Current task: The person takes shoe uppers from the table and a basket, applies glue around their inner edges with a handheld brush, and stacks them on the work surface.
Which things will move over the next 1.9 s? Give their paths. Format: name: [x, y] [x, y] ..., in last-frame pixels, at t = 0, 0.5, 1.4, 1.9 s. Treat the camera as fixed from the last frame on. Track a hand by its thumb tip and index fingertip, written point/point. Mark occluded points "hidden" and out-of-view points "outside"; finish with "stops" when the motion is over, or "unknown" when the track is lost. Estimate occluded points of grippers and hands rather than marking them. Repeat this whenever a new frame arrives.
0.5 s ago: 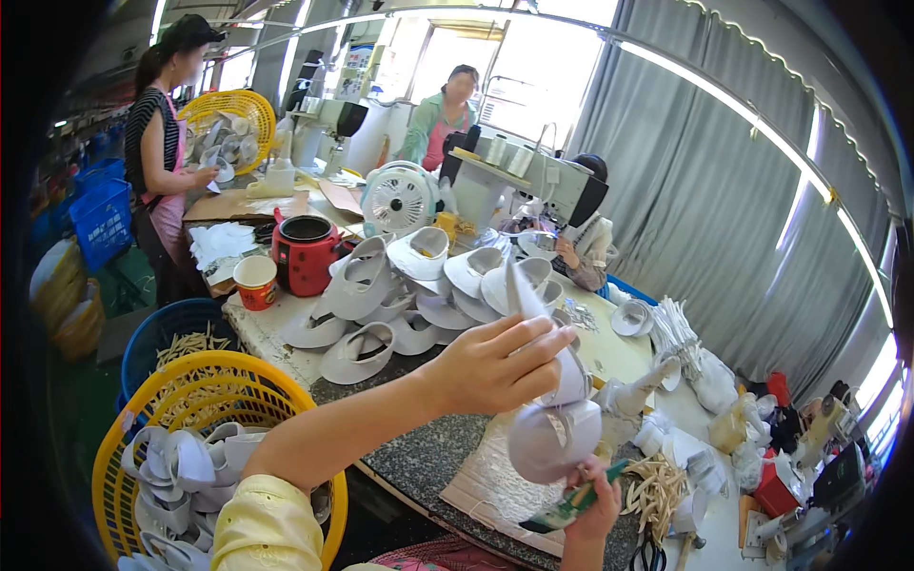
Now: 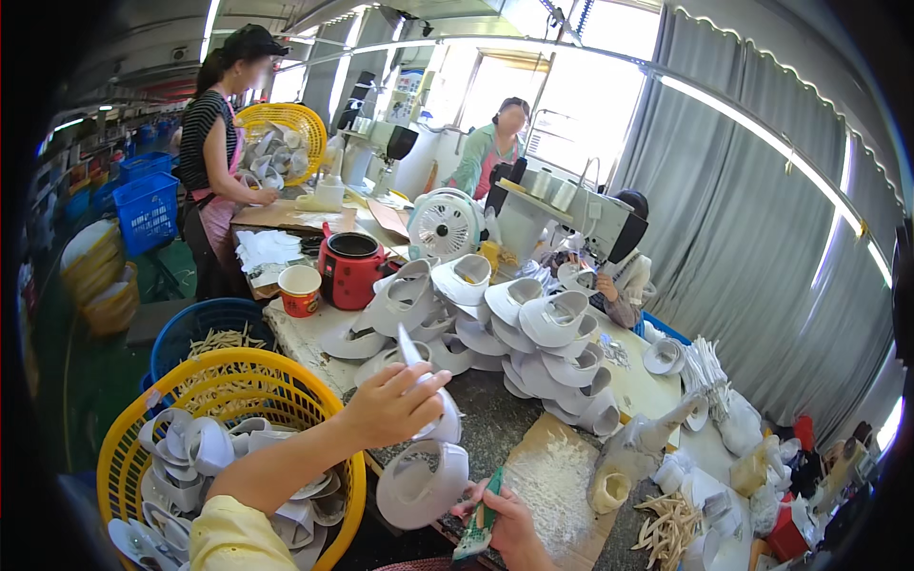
green-handled glue brush: [481, 520] [483, 514] [515, 528] [570, 512]
white shoe upper: [433, 400] [273, 438] [301, 446] hidden
white shoe upper: [424, 482] [458, 464] [486, 495] [306, 462]
left hand: [433, 408]/[425, 404] [273, 435]/[269, 427] [478, 514]/[505, 470] [288, 431]/[276, 377]
right hand: [486, 494]/[475, 494] [493, 491]/[485, 494] [515, 513]/[505, 516] [580, 496]/[570, 491]

